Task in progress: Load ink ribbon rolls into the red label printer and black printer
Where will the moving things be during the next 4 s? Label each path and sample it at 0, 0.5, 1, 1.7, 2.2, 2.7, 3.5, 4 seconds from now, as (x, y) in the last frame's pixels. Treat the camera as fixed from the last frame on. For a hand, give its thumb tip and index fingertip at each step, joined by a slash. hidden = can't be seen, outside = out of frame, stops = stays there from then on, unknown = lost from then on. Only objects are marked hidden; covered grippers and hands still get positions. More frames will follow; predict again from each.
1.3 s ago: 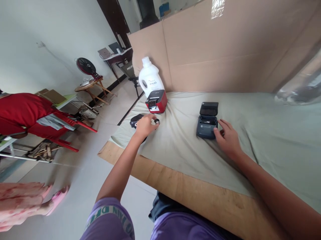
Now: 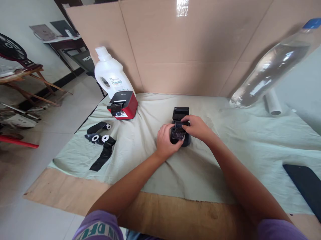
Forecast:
small black printer: (181, 132) (181, 132) (181, 132) (181, 132) (180, 134) (246, 114) (242, 118) (242, 118)
left hand: (181, 137)/(176, 126) (176, 136)/(180, 132) (177, 138)/(181, 137) (180, 139)/(182, 138) (179, 147)/(183, 132) (243, 128)/(252, 115) (106, 100)/(101, 97) (109, 106)/(112, 103)
right hand: (185, 126)/(180, 123) (182, 127)/(180, 123) (184, 114)/(184, 109) (181, 128)/(181, 121) (184, 127)/(182, 125) (269, 104)/(247, 106) (160, 118)/(161, 108) (126, 115)/(132, 97)

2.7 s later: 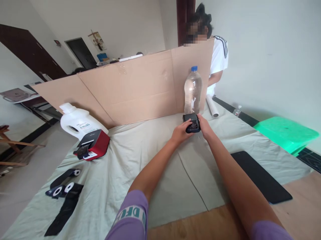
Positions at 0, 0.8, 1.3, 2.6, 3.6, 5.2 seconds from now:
red label printer: (93, 145) (93, 145) (91, 142) (144, 149) (142, 151) hidden
black ink ribbon roll: hidden hidden hidden hidden (150, 139) (92, 171)
left hand: (192, 134)/(193, 123) (69, 146)/(64, 145) (72, 151)/(78, 147) (127, 158)/(133, 153) (126, 158)/(132, 152) unknown
right hand: (197, 113)/(190, 116) (124, 147)/(126, 138) (93, 154)/(98, 136) (147, 161)/(153, 140) (149, 137)/(144, 138) (67, 182)/(71, 178)

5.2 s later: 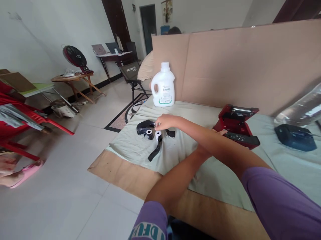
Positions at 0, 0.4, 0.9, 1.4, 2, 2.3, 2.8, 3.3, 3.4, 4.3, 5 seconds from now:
black ink ribbon roll: (159, 137) (158, 138) (195, 131) (235, 129) (242, 132) hidden hidden hidden hidden hidden hidden
black ink ribbon roll: (168, 131) (168, 122) (168, 122) (168, 122) (168, 122) (168, 122) (168, 122) (168, 122) (168, 122) (168, 122) (164, 132)
right hand: (158, 129)/(158, 128) (162, 138)/(153, 136) (203, 127)/(196, 122) (235, 127)/(226, 124) (258, 112)/(256, 110) (255, 127)/(255, 122) (250, 135)/(250, 121) (257, 131)/(249, 122) (254, 133)/(249, 122) (257, 134)/(251, 126) (257, 134)/(251, 125)

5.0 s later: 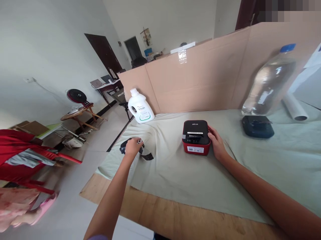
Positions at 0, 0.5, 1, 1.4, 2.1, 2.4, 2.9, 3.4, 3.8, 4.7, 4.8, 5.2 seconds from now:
small black printer: (258, 127) (258, 127) (258, 127) (258, 127) (254, 126) (247, 126) (195, 138) (197, 139) stops
red label printer: (196, 137) (198, 137) (156, 123) (146, 124) stops
left hand: (143, 141)/(141, 138) (176, 136)/(176, 131) (151, 122)/(152, 121) (139, 122)/(140, 121) (201, 180)/(206, 166) (202, 185)/(206, 169) (201, 186)/(205, 171) (189, 135)/(187, 134) (190, 135)/(189, 135) (190, 133)/(190, 128) (191, 133)/(191, 128) (193, 132)/(192, 127)
right hand: (208, 132)/(206, 125) (204, 145)/(207, 128) (159, 133)/(165, 115) (144, 131)/(151, 116) (246, 126)/(281, 116) (232, 131)/(260, 119) (188, 144)/(206, 127) (196, 148)/(202, 132) (200, 149)/(205, 135) stops

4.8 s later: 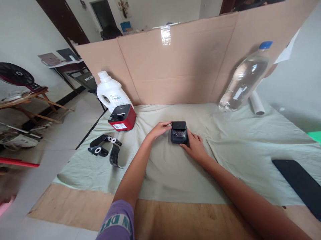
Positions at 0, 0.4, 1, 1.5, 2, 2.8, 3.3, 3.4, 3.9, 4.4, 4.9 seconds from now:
small black printer: (179, 133) (180, 134) (181, 133) (179, 132) (179, 132) (179, 133) (179, 133) (179, 134) (180, 140) stops
black ink ribbon roll: hidden hidden hidden (178, 128) (178, 126) (149, 124) (126, 147) stops
black ink ribbon roll: (115, 147) (115, 147) (115, 147) (115, 147) (115, 147) (115, 147) (115, 147) (115, 147) (121, 137) (176, 147) (174, 146)
left hand: (173, 127)/(173, 122) (174, 127)/(174, 121) (175, 130)/(175, 123) (173, 116)/(170, 122) (179, 127)/(178, 128) (152, 123)/(151, 119) (132, 138)/(127, 133) (125, 132)/(122, 128) (123, 140)/(124, 134) (180, 153)/(174, 139) (175, 152)/(168, 137)
right hand: (182, 143)/(186, 129) (182, 143)/(186, 129) (183, 143)/(186, 129) (182, 143)/(185, 130) (181, 143)/(185, 130) (181, 143)/(185, 130) (181, 144)/(185, 131) (181, 144)/(185, 131) (180, 142)/(180, 131) (179, 147)/(176, 138) (175, 149)/(171, 143)

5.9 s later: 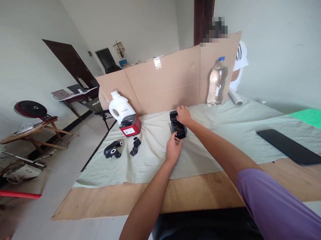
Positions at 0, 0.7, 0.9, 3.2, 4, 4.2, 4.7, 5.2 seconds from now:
small black printer: (178, 127) (178, 128) (178, 127) (217, 112) stops
red label printer: (130, 126) (130, 126) (130, 126) (133, 122) (179, 127) stops
left hand: (181, 140)/(177, 132) (181, 139)/(177, 132) (181, 139)/(178, 132) (123, 121)/(125, 120) (171, 131)/(166, 124) (172, 132)/(167, 125) (172, 133)/(170, 129) (170, 133)/(169, 126)
right hand: (178, 117)/(176, 112) (178, 124)/(175, 121) (177, 126)/(174, 122) (132, 125)/(140, 111) (181, 136)/(187, 118) (181, 136)/(187, 117) (182, 137)/(186, 118) (187, 118)/(183, 116)

